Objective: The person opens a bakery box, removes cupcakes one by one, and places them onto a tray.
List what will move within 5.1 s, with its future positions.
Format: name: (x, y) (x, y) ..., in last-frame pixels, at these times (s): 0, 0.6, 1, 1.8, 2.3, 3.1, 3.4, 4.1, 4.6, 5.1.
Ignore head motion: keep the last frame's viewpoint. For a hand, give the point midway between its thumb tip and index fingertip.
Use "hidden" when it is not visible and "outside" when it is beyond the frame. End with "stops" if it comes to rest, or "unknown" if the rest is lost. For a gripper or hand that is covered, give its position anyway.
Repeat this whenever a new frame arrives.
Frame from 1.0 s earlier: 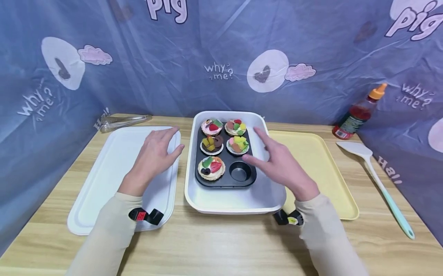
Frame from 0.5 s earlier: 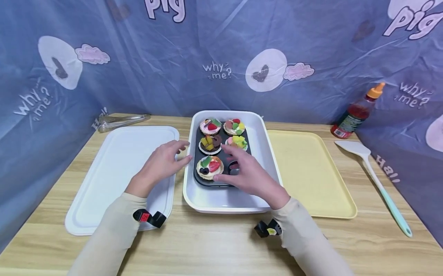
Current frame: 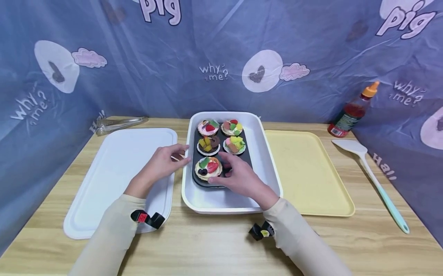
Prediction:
cream cupcake with strawberry and dark berries: (208, 168) (208, 169) (207, 169) (206, 168) (207, 165) (219, 150) (238, 140) (278, 123) (283, 128) (280, 131)
right hand: (217, 167) (212, 168) (210, 168) (211, 168) (212, 165) (223, 150) (244, 138) (284, 121) (288, 128) (284, 131)

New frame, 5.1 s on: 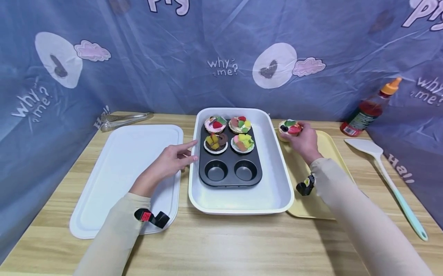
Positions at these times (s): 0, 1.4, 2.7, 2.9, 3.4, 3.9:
right hand: (295, 129) (299, 121) (249, 130) (247, 132) (244, 136) (242, 140)

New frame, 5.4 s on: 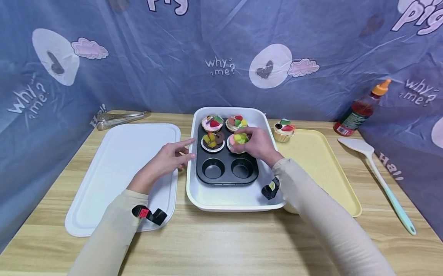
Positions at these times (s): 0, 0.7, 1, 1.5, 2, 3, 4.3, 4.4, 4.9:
cupcake with yellow, pink and green toppings in a brown cup: (239, 141) (240, 140) (241, 139) (250, 130) (284, 122) (312, 130) stops
right hand: (237, 142) (238, 139) (239, 137) (251, 128) (287, 117) (316, 126) stops

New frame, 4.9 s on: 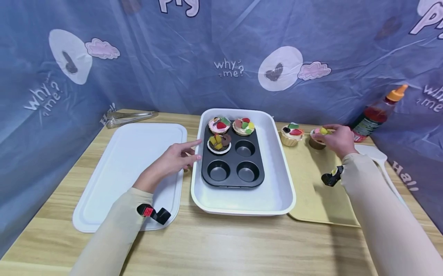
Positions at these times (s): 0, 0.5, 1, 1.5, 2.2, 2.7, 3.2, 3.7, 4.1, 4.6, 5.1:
right hand: (325, 131) (329, 126) (317, 104) (274, 110) (232, 125) (226, 133) (222, 139) stops

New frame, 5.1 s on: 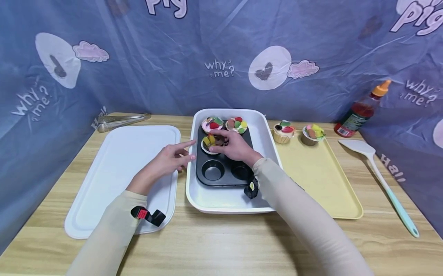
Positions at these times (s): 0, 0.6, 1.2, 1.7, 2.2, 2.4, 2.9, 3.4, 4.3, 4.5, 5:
chocolate cupcake with yellow fruit: (213, 144) (213, 144) (213, 144) (214, 141) (221, 134) (225, 132) (233, 131) (239, 129) (267, 123) (276, 126) (292, 134)
right hand: (212, 141) (212, 142) (211, 143) (212, 139) (221, 131) (226, 129) (233, 127) (241, 124) (273, 117) (282, 120) (299, 128)

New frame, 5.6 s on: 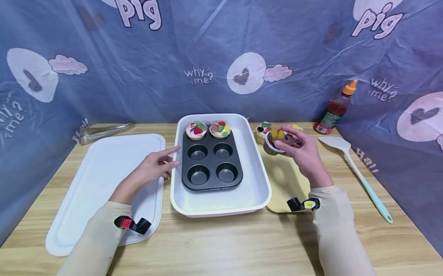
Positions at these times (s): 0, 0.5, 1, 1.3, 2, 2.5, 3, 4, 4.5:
chocolate cupcake with yellow fruit: (278, 141) (277, 145) (275, 149) (275, 151) (275, 154) (275, 155) stops
right hand: (282, 136) (281, 140) (280, 143) (279, 146) (279, 149) (278, 149) (277, 149) (283, 130) (252, 111)

